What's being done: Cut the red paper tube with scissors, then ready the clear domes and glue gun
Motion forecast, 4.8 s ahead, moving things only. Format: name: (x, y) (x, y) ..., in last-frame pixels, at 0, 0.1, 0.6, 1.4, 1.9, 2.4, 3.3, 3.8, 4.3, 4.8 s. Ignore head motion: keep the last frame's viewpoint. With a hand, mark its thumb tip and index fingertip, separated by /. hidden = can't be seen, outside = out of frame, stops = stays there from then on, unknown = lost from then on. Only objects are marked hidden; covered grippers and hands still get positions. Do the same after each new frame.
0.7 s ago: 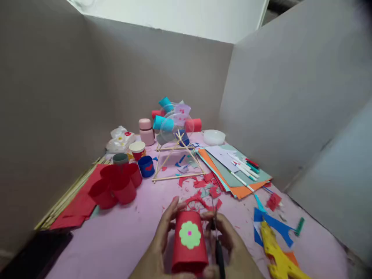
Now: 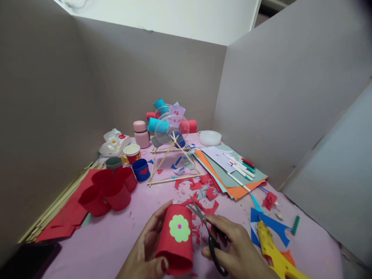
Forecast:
left hand: (160, 261)/(168, 206) (157, 256)/(165, 204) (155, 251)/(166, 204) (165, 256)/(168, 206) (163, 259)/(169, 208) (165, 256)/(168, 209) (177, 268)/(174, 211) (184, 268)/(173, 212) (191, 269)/(174, 213) (190, 272)/(175, 212)
right hand: (205, 253)/(199, 223) (205, 256)/(197, 225) (207, 251)/(197, 228) (207, 250)/(198, 224) (207, 248)/(199, 228) (209, 246)/(199, 226) (209, 249)/(198, 228) (210, 247)/(198, 228) (214, 246)/(201, 234) (215, 244)/(201, 231)

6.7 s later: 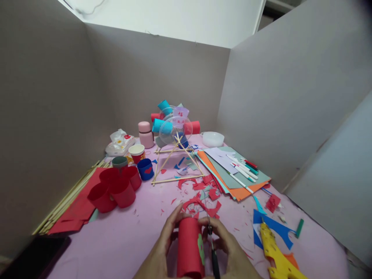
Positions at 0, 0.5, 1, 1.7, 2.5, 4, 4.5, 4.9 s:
red paper tube with green flower: (190, 248) (182, 236) (178, 236) (178, 237) (177, 237) (178, 240) stops
black-handled scissors: (212, 244) (215, 229) (210, 229) (210, 228) (211, 229) (210, 231) stops
left hand: outside/(180, 208) (186, 259)/(178, 209) (182, 253)/(175, 204) (177, 254)/(175, 205) (175, 253)/(175, 205) (181, 255)/(177, 205) (183, 260)/(178, 208) (180, 264)/(179, 209)
right hand: outside/(199, 222) (202, 250)/(198, 217) (209, 248)/(200, 223) (215, 245)/(202, 224) (217, 241)/(205, 225) (217, 248)/(203, 228) (215, 248)/(202, 226) (219, 248)/(203, 228)

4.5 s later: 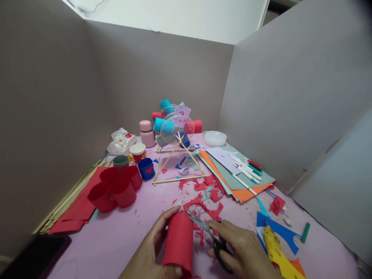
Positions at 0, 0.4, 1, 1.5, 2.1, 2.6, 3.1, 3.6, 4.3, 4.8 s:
red paper tube with green flower: (179, 244) (180, 246) (183, 247) (196, 246) (181, 239) (180, 240) (179, 240) stops
black-handled scissors: (211, 233) (212, 234) (220, 233) (222, 243) (212, 232) (212, 232) (213, 231) (218, 228) (214, 233) (214, 233)
left hand: (184, 265)/(179, 210) (180, 269)/(180, 211) (183, 268)/(180, 210) (189, 274)/(178, 207) (172, 254)/(174, 207) (171, 251)/(174, 206) (169, 252)/(174, 206) (168, 252)/(173, 206) (172, 255)/(176, 207) (172, 254)/(175, 206)
right hand: (217, 251)/(204, 228) (221, 251)/(205, 231) (208, 264)/(207, 217) outside/(206, 217) (211, 255)/(203, 226) (213, 251)/(206, 233) (213, 250)/(207, 235) (213, 244)/(207, 221) (214, 250)/(210, 241) (213, 252)/(212, 247)

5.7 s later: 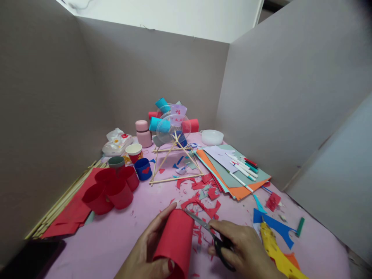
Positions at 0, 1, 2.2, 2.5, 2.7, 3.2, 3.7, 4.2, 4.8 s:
left hand: (169, 259)/(174, 208) (172, 269)/(178, 211) (170, 263)/(178, 209) (169, 265)/(177, 210) (167, 265)/(176, 210) (169, 268)/(177, 212) (170, 265)/(178, 211) (172, 265)/(178, 210) (178, 267)/(177, 209)
right hand: (213, 251)/(207, 239) (211, 257)/(201, 236) (211, 261)/(201, 238) (210, 259)/(203, 241) (212, 258)/(204, 242) (210, 259)/(206, 247) (212, 256)/(209, 246) (209, 243)/(204, 224) (212, 259)/(203, 241)

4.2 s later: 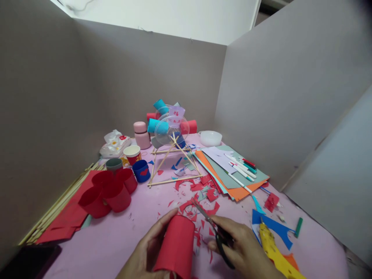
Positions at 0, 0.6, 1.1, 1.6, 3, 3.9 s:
red paper tube with green flower: (176, 248) (178, 248) (178, 250) (178, 250) (184, 248) (175, 245)
black-handled scissors: (214, 228) (207, 237) (208, 237) (208, 237) (218, 242) (206, 237)
right hand: (208, 245)/(203, 226) (211, 261)/(202, 243) (210, 261)/(205, 246) (211, 259)/(202, 240) (206, 270)/(201, 223) (203, 266)/(199, 242)

